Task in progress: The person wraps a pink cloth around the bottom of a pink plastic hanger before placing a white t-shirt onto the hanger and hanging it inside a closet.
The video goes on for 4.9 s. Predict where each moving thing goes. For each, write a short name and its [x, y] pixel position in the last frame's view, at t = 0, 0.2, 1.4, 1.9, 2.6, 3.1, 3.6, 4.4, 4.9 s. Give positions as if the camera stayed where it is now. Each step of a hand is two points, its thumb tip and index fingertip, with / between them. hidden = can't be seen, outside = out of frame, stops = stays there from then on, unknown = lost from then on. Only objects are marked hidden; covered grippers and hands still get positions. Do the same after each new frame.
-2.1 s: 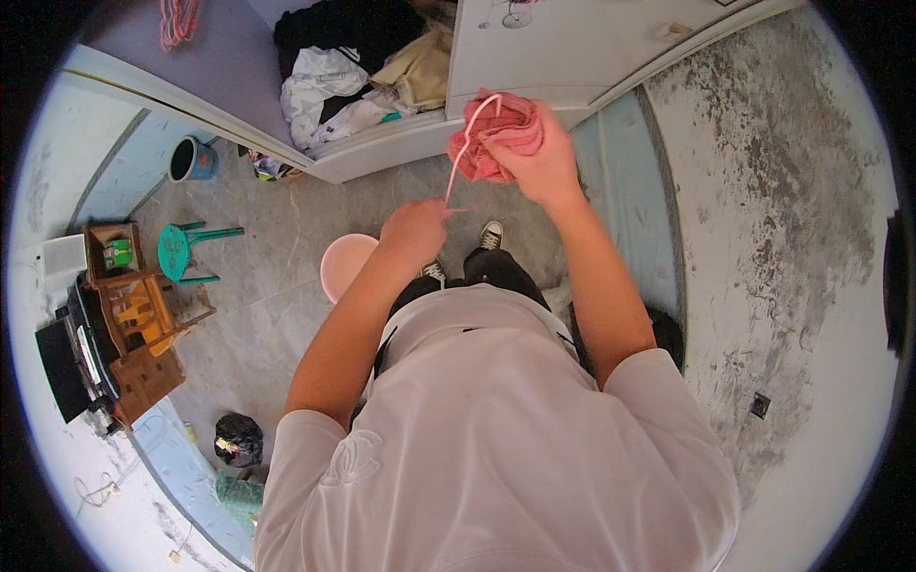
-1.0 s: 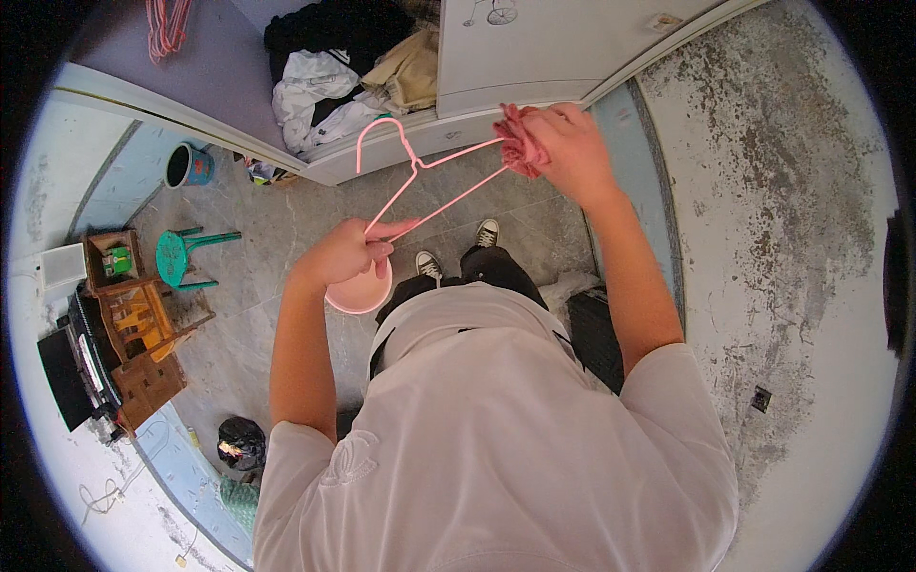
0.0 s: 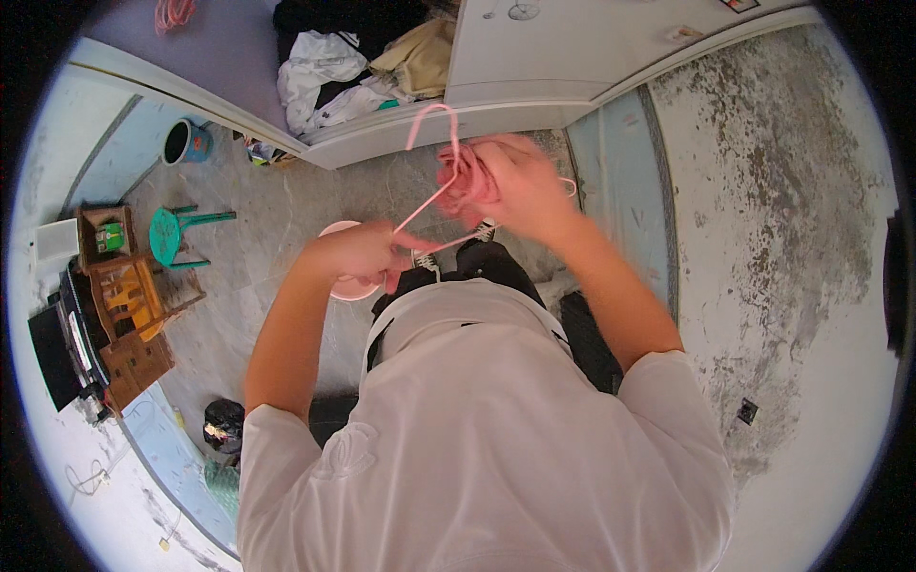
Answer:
pink plastic hanger: [455, 212] [437, 196] [415, 193] [440, 211] [451, 232] [445, 211] [436, 230] [438, 183] [455, 194]
pink cloth: [467, 182] [495, 170] [499, 164] [452, 184] [456, 190] [461, 149] [442, 185] [456, 134] [457, 139]
left hand: [402, 265]/[432, 248] [379, 267]/[414, 247] [362, 266]/[394, 244] [386, 267]/[414, 255] [382, 274]/[415, 262] [374, 265]/[404, 254] [342, 248]/[384, 244] [419, 223]/[438, 201] [404, 247]/[433, 231]
right hand: [475, 190]/[483, 153] [498, 192]/[506, 158] [504, 183]/[501, 150] [457, 204]/[457, 156] [458, 198]/[447, 157] [453, 150]/[459, 119] [458, 180]/[451, 172] [444, 133]/[473, 97] [465, 131]/[454, 112]

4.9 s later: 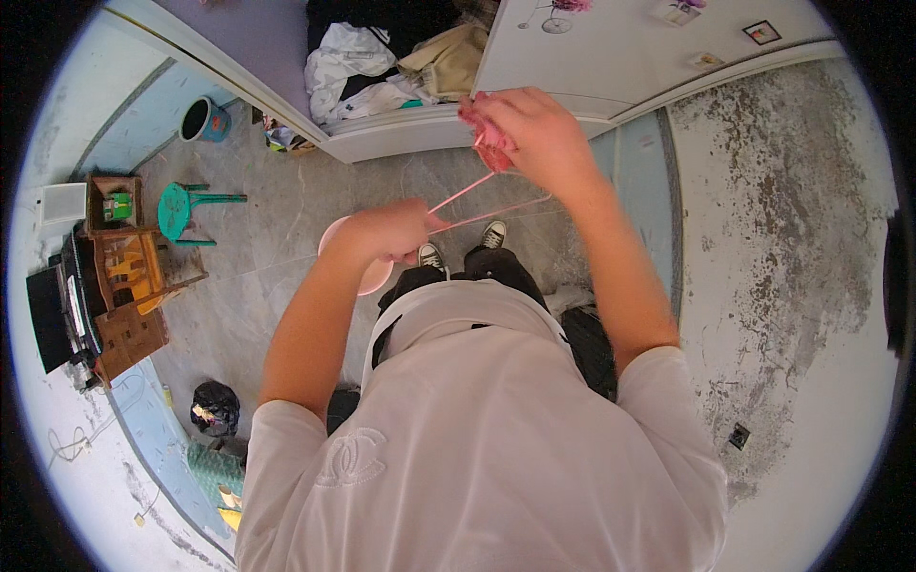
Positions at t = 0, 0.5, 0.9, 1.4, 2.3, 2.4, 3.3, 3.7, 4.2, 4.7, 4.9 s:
pink plastic hanger: [479, 193] [471, 205] [462, 187] [481, 189] [456, 173] [453, 181] [458, 199] [437, 238] [357, 288] stops
pink cloth: [488, 139] [472, 141] [490, 142] [490, 132] [506, 129] [497, 138] [450, 166] [372, 201] [392, 206] [358, 250] [354, 245]
left hand: [422, 241]/[452, 229] [429, 244]/[459, 231] [447, 228]/[471, 208] [418, 246]/[449, 231] [414, 232]/[437, 214] [423, 227]/[443, 209] [390, 235]/[419, 230] [408, 267]/[429, 256] [391, 314]/[387, 303] [379, 309]/[377, 312] [377, 311]/[372, 316]
right hand: [496, 132]/[489, 113] [480, 153]/[481, 114] [484, 141]/[508, 111] [492, 134]/[498, 101] [504, 127]/[523, 102] [495, 136]/[512, 112] [468, 163]/[466, 158] [388, 205]/[377, 187] [389, 199]/[399, 192] [367, 252]/[367, 242] [368, 240]/[364, 236]

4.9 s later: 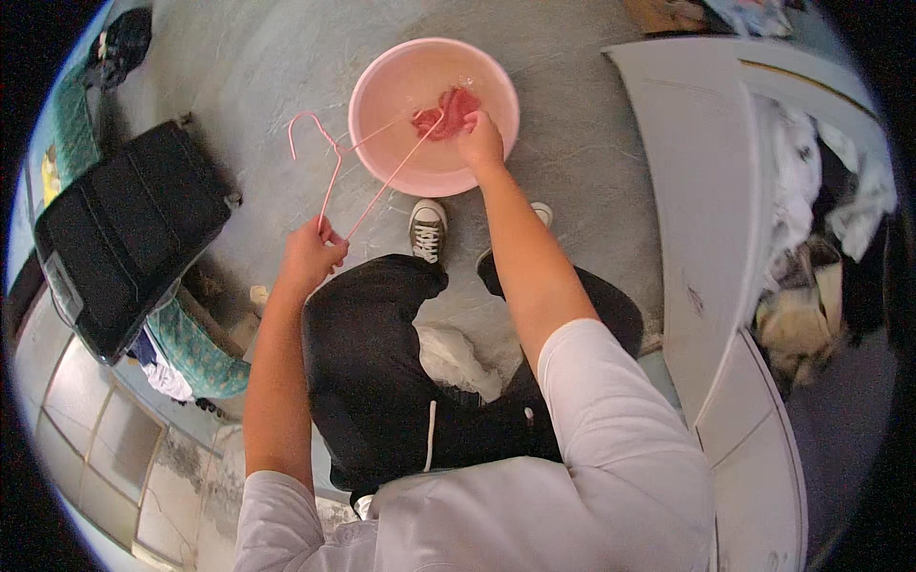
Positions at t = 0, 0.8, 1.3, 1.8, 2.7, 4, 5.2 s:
pink plastic hanger: [365, 162] [641, 341] [681, 366] hidden hidden hidden hidden
white t-shirt: [784, 236] [784, 236] [795, 239] outside hidden hidden hidden
left hand: [346, 248]/[332, 246] [736, 175]/[757, 163] [781, 247]/[781, 236] outside unknown
right hand: [465, 130]/[469, 118] [604, 402]/[588, 395] [637, 408]/[623, 399] outside unknown

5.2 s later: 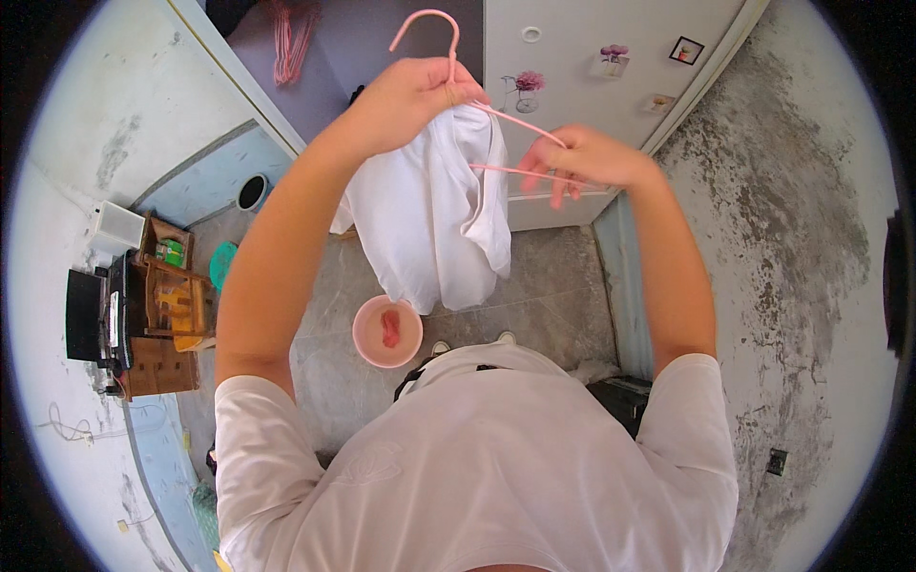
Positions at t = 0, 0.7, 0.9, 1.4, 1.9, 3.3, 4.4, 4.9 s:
pink plastic hanger: [479, 132] [394, 103] [390, 109] [388, 87] [461, 122] [476, 48] [474, 83] [480, 72]
white t-shirt: [429, 207] [402, 173] [410, 178] [452, 175] [442, 186] [448, 155] [477, 165] [473, 164]
left hand: [470, 92]/[475, 97] [385, 69]/[388, 79] [376, 87]/[376, 97] [379, 68]/[384, 77] [454, 103]/[449, 102] [315, 118]/[315, 103] [403, 83]/[404, 76] [395, 77]/[398, 69]
right hand: [539, 139]/[530, 168] [504, 149]/[492, 130] [544, 137]/[530, 122] [588, 133]/[563, 117] [491, 97]/[472, 86] [540, 40]/[532, 40] [520, 65]/[519, 59] [512, 65]/[511, 67]

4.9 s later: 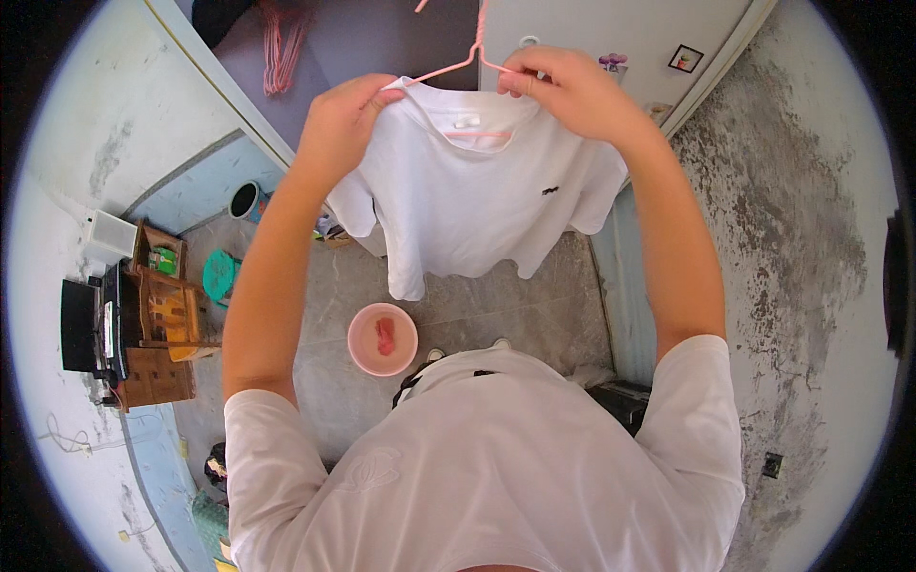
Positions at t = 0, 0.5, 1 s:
pink plastic hanger: [477, 89] [482, 83] [440, 31]
white t-shirt: [469, 186] [485, 174] [467, 134]
left hand: [388, 94]/[391, 85] [360, 102]/[353, 91] [428, 136]/[418, 125]
right hand: [511, 82]/[509, 83] [514, 76]/[523, 88] [444, 28]/[453, 37]

